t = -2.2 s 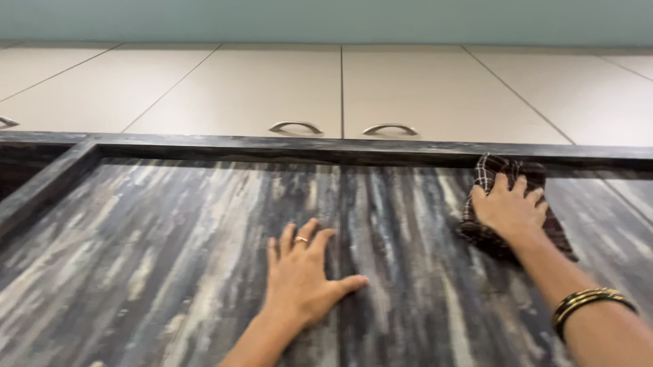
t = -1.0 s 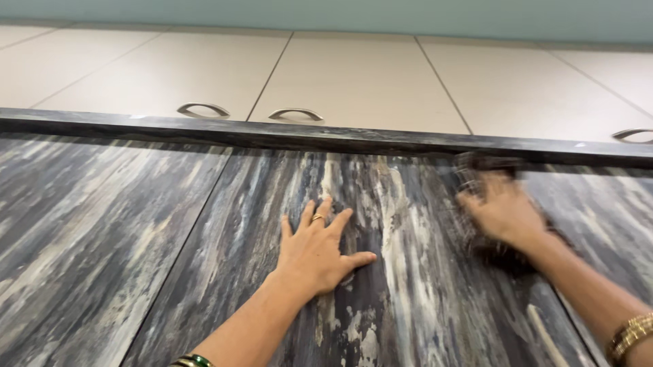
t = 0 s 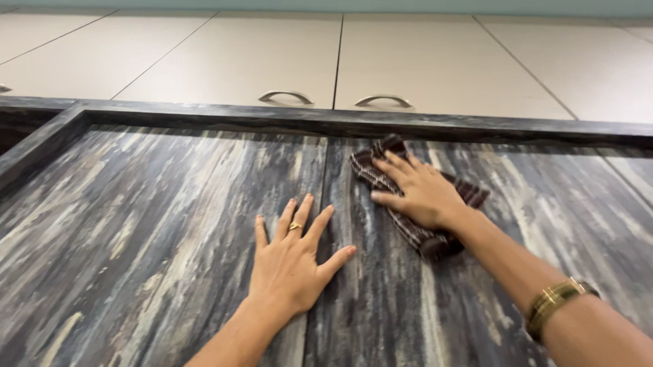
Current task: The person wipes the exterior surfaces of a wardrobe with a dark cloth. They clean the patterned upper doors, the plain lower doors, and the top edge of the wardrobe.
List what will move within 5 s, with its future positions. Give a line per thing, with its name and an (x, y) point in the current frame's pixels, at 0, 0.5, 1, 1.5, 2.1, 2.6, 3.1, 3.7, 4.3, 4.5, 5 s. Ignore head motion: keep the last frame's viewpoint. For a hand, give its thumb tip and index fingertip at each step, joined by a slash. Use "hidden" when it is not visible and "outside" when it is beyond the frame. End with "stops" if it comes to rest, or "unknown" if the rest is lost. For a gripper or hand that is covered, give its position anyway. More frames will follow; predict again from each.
dark brown checkered cloth: (416, 198) (393, 177) (424, 188) (426, 188) (450, 203) (578, 208) (630, 206) (630, 237) (543, 265) (564, 221) (469, 210)
left hand: (350, 251)/(326, 203) (325, 221)/(285, 185) (322, 222)/(287, 186) (327, 228)/(295, 188) (328, 229)/(295, 192) (371, 222)/(325, 198) (514, 239)/(464, 199) (505, 254)/(467, 207) (467, 275)/(439, 220) (414, 281)/(395, 228) (333, 261)/(301, 221)
right hand: (387, 185)/(400, 151) (343, 169)/(359, 142) (370, 182)/(391, 154) (379, 179)/(403, 147) (395, 202)/(415, 164) (517, 180)/(552, 172) (563, 181)/(585, 157) (589, 248)/(570, 203) (517, 269)/(493, 221) (515, 218)/(516, 181) (409, 199)/(424, 166)

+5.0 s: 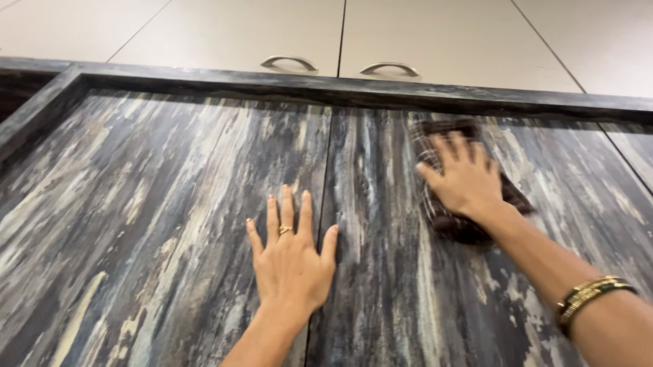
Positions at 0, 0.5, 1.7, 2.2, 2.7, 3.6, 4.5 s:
dark brown checkered cloth: (464, 183) (417, 179) (426, 226) (546, 229) (612, 247) outside (575, 326)
left hand: (333, 228)/(303, 190) (309, 223)/(277, 192) (320, 229)/(298, 201) (369, 266)/(347, 231) (400, 242)/(362, 199) (584, 359)/(543, 273) (562, 331)/(517, 255)
right hand: (408, 172)/(424, 139) (365, 174)/(382, 138) (379, 221)/(402, 181) (489, 193)/(533, 171) (539, 210)/(574, 180) (650, 346)/(606, 277) (528, 331)/(511, 263)

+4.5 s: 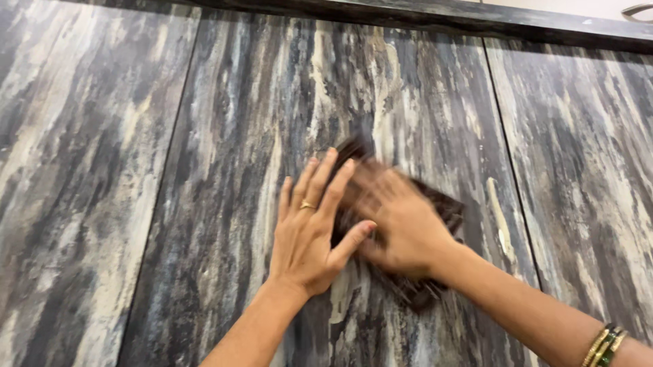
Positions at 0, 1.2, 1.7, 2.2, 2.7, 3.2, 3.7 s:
dark brown checkered cloth: (398, 222) (270, 148) (200, 232) (212, 298) (297, 311) (333, 254) (411, 212)
left hand: (366, 225)/(344, 164) (155, 244)/(103, 183) (91, 238)/(85, 188) (98, 241)/(91, 193) (132, 251)/(124, 209) (247, 204)/(221, 185) (397, 275)/(386, 223)
right hand: (363, 228)/(361, 173) (225, 161)/(229, 116) (168, 259)/(141, 215) (185, 319)/(154, 270) (282, 334)/(241, 285) (312, 269)/(305, 216) (383, 216)/(399, 173)

